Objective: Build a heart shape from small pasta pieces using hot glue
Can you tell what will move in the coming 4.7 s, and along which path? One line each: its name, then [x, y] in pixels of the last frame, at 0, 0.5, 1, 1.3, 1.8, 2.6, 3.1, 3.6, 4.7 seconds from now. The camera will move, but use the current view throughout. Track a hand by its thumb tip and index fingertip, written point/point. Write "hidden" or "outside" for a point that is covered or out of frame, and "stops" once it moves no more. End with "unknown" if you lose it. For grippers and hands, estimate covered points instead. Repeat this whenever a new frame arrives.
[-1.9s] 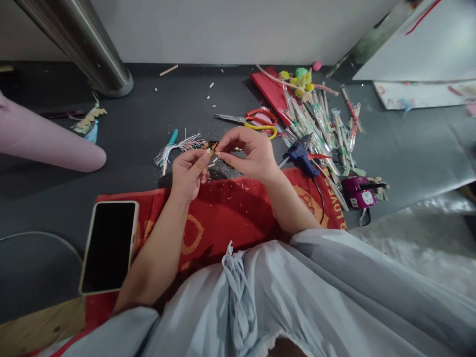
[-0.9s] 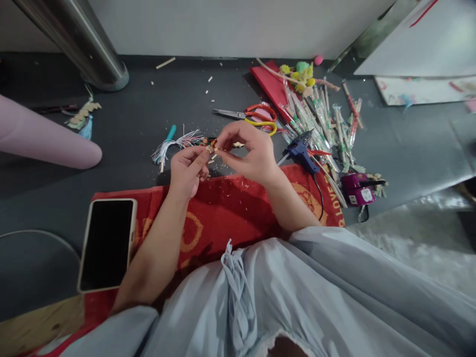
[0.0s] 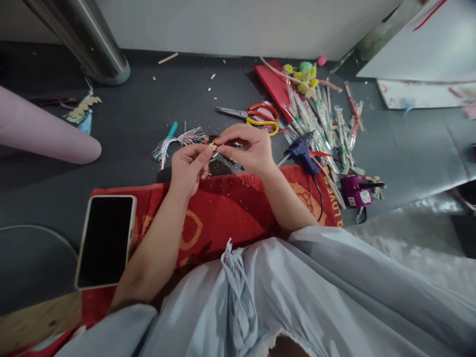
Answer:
small glued cluster of pasta pieces: [213, 148] [215, 149] [215, 150] [215, 150] [215, 151] [220, 159] stops
left hand: [216, 148]/[209, 153] [218, 150]/[211, 154] [219, 150]/[210, 155] [218, 149]/[210, 153] [219, 150]/[210, 155] [223, 162]/[210, 164] [224, 162]/[212, 167] [224, 161]/[213, 164] [225, 159]/[213, 161]
right hand: [214, 149]/[213, 146] [216, 150]/[216, 148] [217, 149]/[217, 150] [217, 149]/[217, 150] [217, 150]/[217, 152] [222, 164]/[212, 144] [221, 166]/[214, 146] [223, 168]/[211, 143] [219, 165]/[214, 144]

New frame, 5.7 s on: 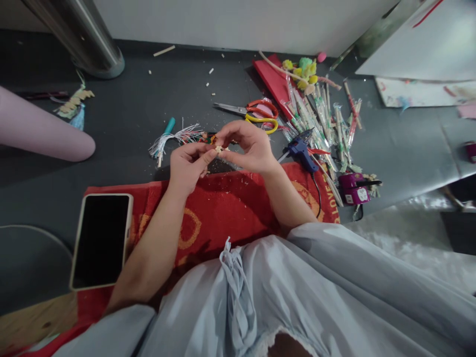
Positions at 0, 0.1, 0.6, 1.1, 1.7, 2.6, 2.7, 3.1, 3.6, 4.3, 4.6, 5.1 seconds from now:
small glued cluster of pasta pieces: [219, 150] [218, 148] [219, 148] [218, 148] [200, 140] [201, 138] [201, 138] [204, 137] [207, 142] [170, 128] [171, 128] [157, 127]
left hand: [220, 151]/[213, 152] [217, 149]/[212, 148] [219, 151]/[219, 146] [218, 148]/[215, 145] [205, 133]/[202, 148] [203, 131]/[202, 144] [202, 130]/[202, 144] [204, 135]/[204, 145] [211, 140]/[203, 150] [171, 124]/[177, 130] [168, 128]/[177, 130] [158, 122]/[164, 128]
right hand: [216, 157]/[213, 138] [216, 155]/[213, 136] [217, 151]/[215, 134] [217, 153]/[216, 134] [218, 153]/[215, 131] [220, 148]/[214, 132] [221, 144]/[215, 133] [213, 145]/[211, 145] [213, 144]/[211, 147] [256, 111]/[255, 128] [257, 125]/[252, 130] [247, 121]/[243, 123]

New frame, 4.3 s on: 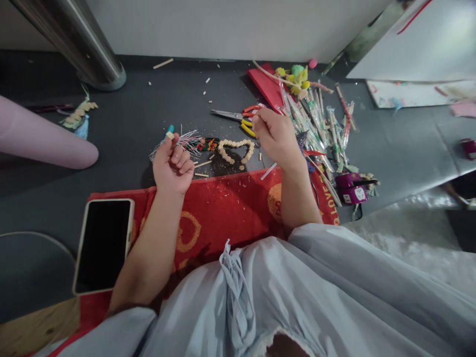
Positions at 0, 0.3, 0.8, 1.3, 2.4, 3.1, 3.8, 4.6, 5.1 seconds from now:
small glued cluster of pasta pieces: [170, 135] [170, 135] [158, 134] [200, 146] [210, 152] [205, 145] stops
blue hot glue gun: [303, 149] [303, 149] [303, 149] [303, 149] [303, 149] [296, 149] [304, 144] [332, 135] [284, 142]
left hand: [170, 132]/[177, 137] [168, 135]/[176, 137] [158, 130]/[164, 135] [202, 139]/[201, 151] [214, 152]/[211, 156] [212, 141]/[208, 150] [207, 142]/[205, 150] [207, 144]/[204, 148] [204, 142]/[204, 149]
right hand: [250, 117]/[250, 133] [253, 130]/[248, 135] [244, 126]/[239, 128] [233, 120]/[240, 126] [261, 125]/[257, 129] [296, 160]/[301, 152] [303, 152]/[304, 146] [334, 140]/[316, 147] [276, 152]/[266, 161]

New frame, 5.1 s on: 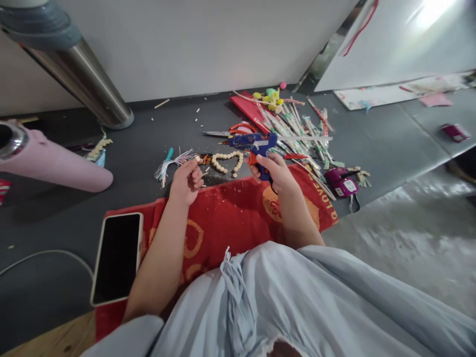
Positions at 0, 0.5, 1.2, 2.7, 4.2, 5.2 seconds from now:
blue hot glue gun: [257, 147] [242, 158] [241, 159] [266, 151] [269, 166] [269, 166]
left hand: [199, 158]/[199, 163] [203, 158]/[202, 165] [209, 161]/[200, 169] [205, 159]/[198, 166] stops
right hand: [255, 156]/[252, 165] [241, 167]/[237, 176] [240, 168]/[239, 180] [256, 166]/[260, 169] [255, 147]/[254, 148] [252, 151]/[253, 149]

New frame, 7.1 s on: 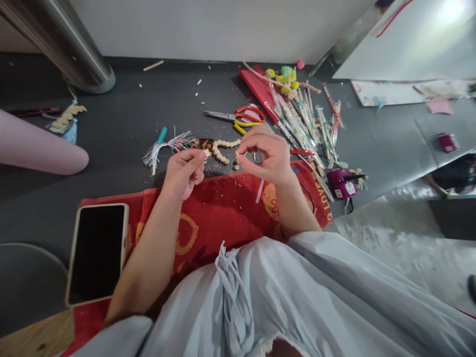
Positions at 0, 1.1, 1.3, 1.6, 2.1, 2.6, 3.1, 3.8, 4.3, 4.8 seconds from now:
small glued cluster of pasta pieces: [207, 153] [208, 155] [208, 155] [208, 155] [213, 161] [215, 163] [214, 164] [213, 157] stops
single small pasta piece: [237, 154] [211, 155] [211, 155] [211, 155] hidden hidden hidden hidden hidden hidden
left hand: [212, 155]/[203, 160] [214, 155]/[203, 163] [214, 156]/[203, 163] [215, 157]/[202, 163] [220, 163]/[207, 166] [216, 161]/[207, 167] [217, 162]/[207, 168] [214, 160]/[210, 159] stops
right hand: [235, 155]/[237, 156] [214, 153]/[211, 156] [213, 153]/[211, 156] [212, 153]/[212, 157] [213, 163]/[207, 156] [211, 169]/[209, 162] [210, 171]/[209, 164] [209, 162]/[210, 153] [209, 160]/[211, 159] [210, 161]/[211, 159]

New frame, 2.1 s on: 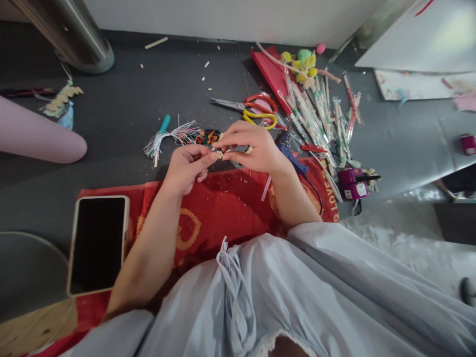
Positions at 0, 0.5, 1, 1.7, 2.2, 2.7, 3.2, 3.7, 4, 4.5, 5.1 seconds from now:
left hand: [227, 158]/[212, 159] [224, 155]/[213, 161] [224, 157]/[212, 162] [221, 154]/[215, 152] [220, 155]/[216, 146] [219, 153]/[217, 147] [221, 156]/[218, 147] [219, 152]/[220, 147] [220, 153]/[220, 150] [222, 154]/[221, 147] [220, 152]/[216, 151]
right hand: [219, 157]/[213, 149] [216, 164]/[214, 156] [216, 166]/[215, 158] [215, 156]/[216, 146] [215, 153]/[217, 152] [216, 155]/[216, 152] [215, 154]/[218, 151] [218, 153]/[221, 153] [218, 152]/[222, 155] [218, 149]/[220, 155] [217, 148]/[219, 159]

